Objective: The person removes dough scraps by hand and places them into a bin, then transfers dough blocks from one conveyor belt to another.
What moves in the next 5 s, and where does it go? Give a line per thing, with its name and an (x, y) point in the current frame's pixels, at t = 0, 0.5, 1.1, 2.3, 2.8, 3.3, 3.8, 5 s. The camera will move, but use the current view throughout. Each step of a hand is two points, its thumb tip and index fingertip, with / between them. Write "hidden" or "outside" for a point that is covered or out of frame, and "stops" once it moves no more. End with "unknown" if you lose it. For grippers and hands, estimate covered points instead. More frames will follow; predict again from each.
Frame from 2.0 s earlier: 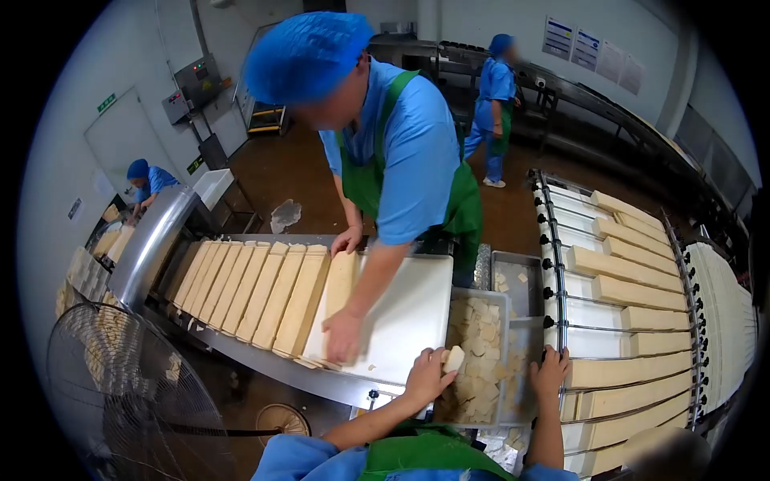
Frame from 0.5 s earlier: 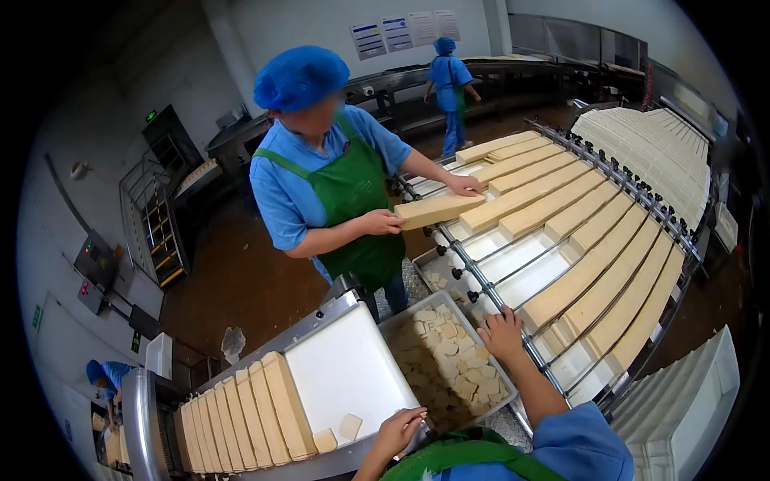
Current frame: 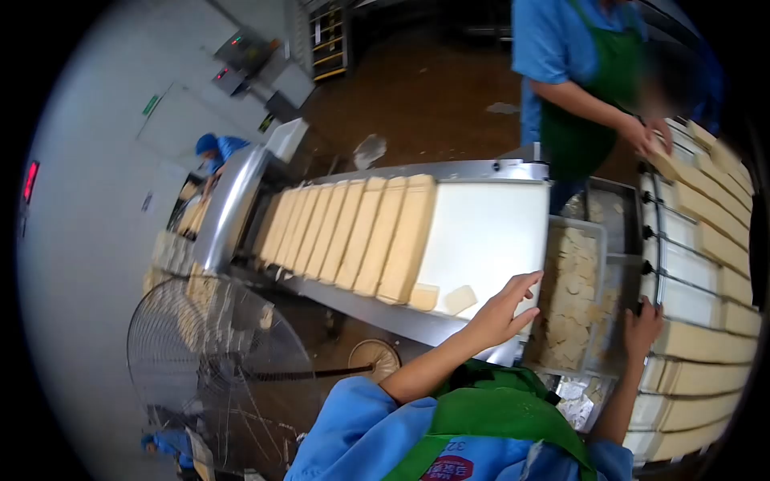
long dough block: (409, 238) (410, 237) (416, 235) (650, 289) (669, 299) (678, 306) (713, 318) (713, 318)
long dough block: (361, 234) (361, 234) (361, 234) (361, 234) (361, 234) (361, 234) (361, 234) (403, 234)
left hand: (532, 312)/(534, 274) (412, 303)/(381, 289) (416, 288)/(390, 280) (623, 296)/(641, 257) (659, 302)/(673, 273) (659, 306)/(681, 284) (563, 296)/(561, 268) (412, 288)/(382, 275)
right hand: (630, 313)/(643, 299) (559, 261)/(559, 261) (414, 195)/(425, 176) (698, 293)/(703, 310) (720, 302)/(719, 315) (711, 298)/(720, 306) (665, 287)/(662, 297) (398, 195)/(413, 179)

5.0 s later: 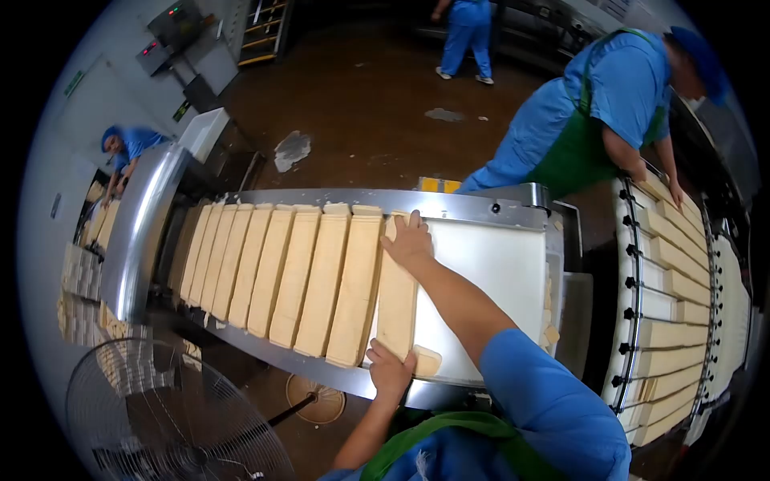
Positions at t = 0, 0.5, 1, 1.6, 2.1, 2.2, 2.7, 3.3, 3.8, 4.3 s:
long dough block: (397, 291) (534, 297) (673, 316) (684, 312) (678, 310) (676, 308) (691, 321) stops
thin pale dough slice: hidden hidden hidden (649, 290) (645, 305) (642, 307) (579, 370) hidden hidden hidden
square dough scrap: (426, 361) (426, 361) (426, 361) (426, 361) (426, 361) (426, 361) (426, 361) (426, 361) (446, 358) (546, 343)
left hand: (413, 354)/(371, 341) (480, 346)/(459, 321) (622, 323)/(635, 296) (644, 309)/(650, 291) (643, 309)/(646, 293) (639, 315)/(643, 298) (581, 373)/(583, 365) (477, 372)/(464, 362) (446, 368)/(422, 363) (522, 354)/(517, 336)
right hand: (387, 238)/(403, 216) (535, 264)/(563, 260) (670, 301)/(673, 312) (678, 302)/(675, 308) (678, 304)/(683, 310) (677, 305)/(683, 314) (660, 304)/(671, 299) (619, 326)/(635, 309) (621, 335)/(639, 317) (623, 334)/(639, 317)

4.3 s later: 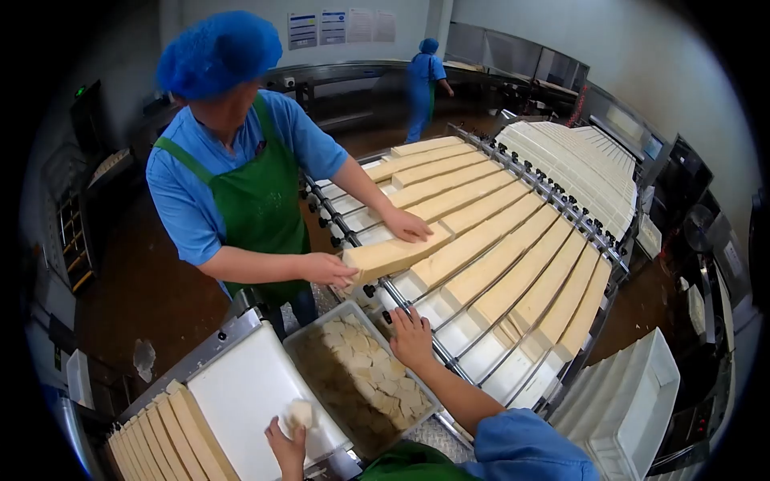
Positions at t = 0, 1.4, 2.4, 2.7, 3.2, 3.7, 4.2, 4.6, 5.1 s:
long dough block: hidden (189, 458) (189, 458) (189, 458) (191, 441) (191, 451) (209, 429) (296, 398) (517, 417)
left hand: (297, 431)/(280, 421) (357, 447)/(359, 438) (331, 459)/(330, 443) outside/(246, 475) (229, 471)/(209, 478) outside (249, 480)/(224, 472) (292, 449)/(263, 428) (472, 470)/(488, 446)
right hand: (396, 338)/(393, 312) (396, 336)/(406, 327) (404, 328)/(411, 324) (398, 330)/(408, 329) (254, 450)/(252, 448) (182, 422)/(175, 397) (201, 392)/(208, 368) (318, 363)/(349, 343) (549, 366)/(559, 364)

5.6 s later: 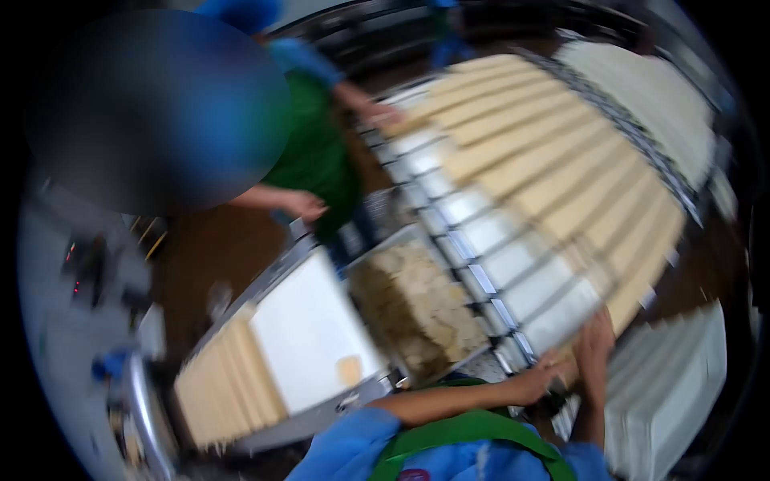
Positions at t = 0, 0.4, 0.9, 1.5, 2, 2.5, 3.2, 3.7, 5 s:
long dough block: (596, 331) (610, 316) stops
long dough block: hidden (242, 376) (242, 376) (242, 376) (243, 366) (244, 364) (265, 350) (371, 318) (587, 297)
square dough scrap: (349, 370) (349, 370) (359, 363) (377, 349) (364, 360) hidden hidden hidden hidden
left hand: (537, 387)/(566, 365) (427, 314)/(427, 273) (335, 335)/(311, 306) (342, 388)/(342, 377) (269, 397)/(252, 408) (273, 397)/(253, 405) (288, 401)/(265, 395) (337, 368)/(315, 342) (520, 348)/(538, 314)
right hand: (586, 330)/(598, 315) (552, 373)/(549, 365) (561, 366)/(567, 342) (466, 365)/(459, 341) (406, 375)/(402, 363) (267, 364)/(259, 344) (251, 323)/(259, 300) (394, 285)/(435, 272) (552, 322)/(560, 297)

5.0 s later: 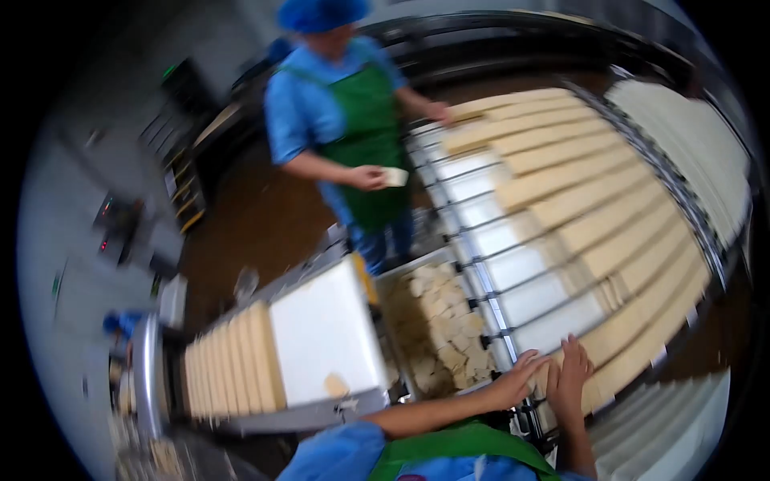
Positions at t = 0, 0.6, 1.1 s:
square dough scrap: (336, 385) (336, 385) (376, 372)
left hand: (522, 384)/(545, 354) (401, 364)/(385, 345) (353, 386)/(327, 378)
right hand: (556, 365)/(569, 341) (493, 361)/(498, 333) (476, 350)/(480, 325)

